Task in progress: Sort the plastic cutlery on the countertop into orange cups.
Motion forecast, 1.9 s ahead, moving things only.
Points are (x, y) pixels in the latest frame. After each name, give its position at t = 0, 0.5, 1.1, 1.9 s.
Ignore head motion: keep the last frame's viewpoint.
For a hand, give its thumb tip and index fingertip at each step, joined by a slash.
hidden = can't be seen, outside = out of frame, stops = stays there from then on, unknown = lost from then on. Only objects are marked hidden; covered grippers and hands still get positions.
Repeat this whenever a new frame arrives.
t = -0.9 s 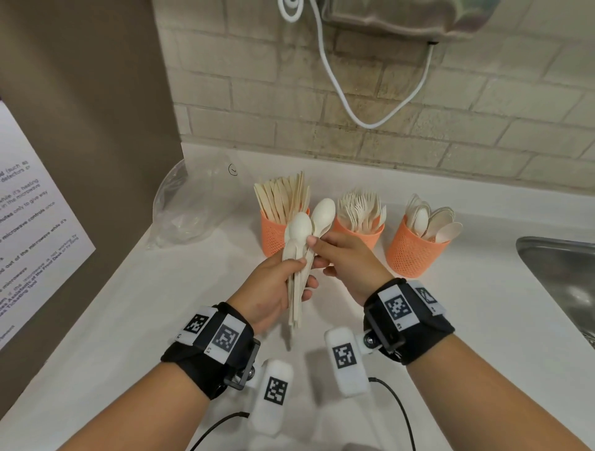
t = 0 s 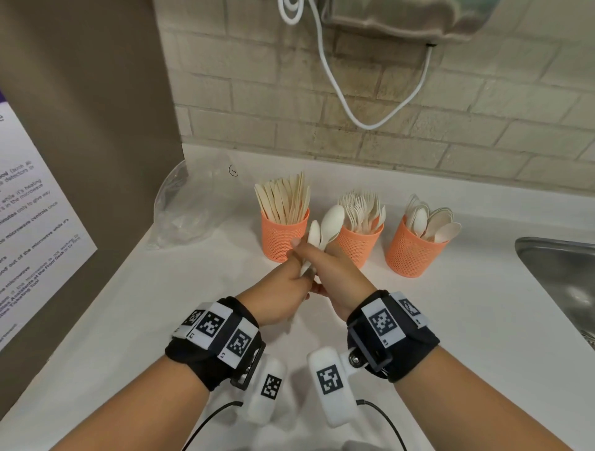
bunch of white plastic spoons: (318, 249) (326, 263) (314, 267) (333, 258)
left hand: (315, 268)/(323, 235) (298, 245)/(309, 236) (308, 233)/(321, 235) (327, 256)/(334, 257)
right hand: (294, 240)/(293, 242) (327, 242)/(315, 241) (295, 253)/(287, 249) (317, 271)/(320, 275)

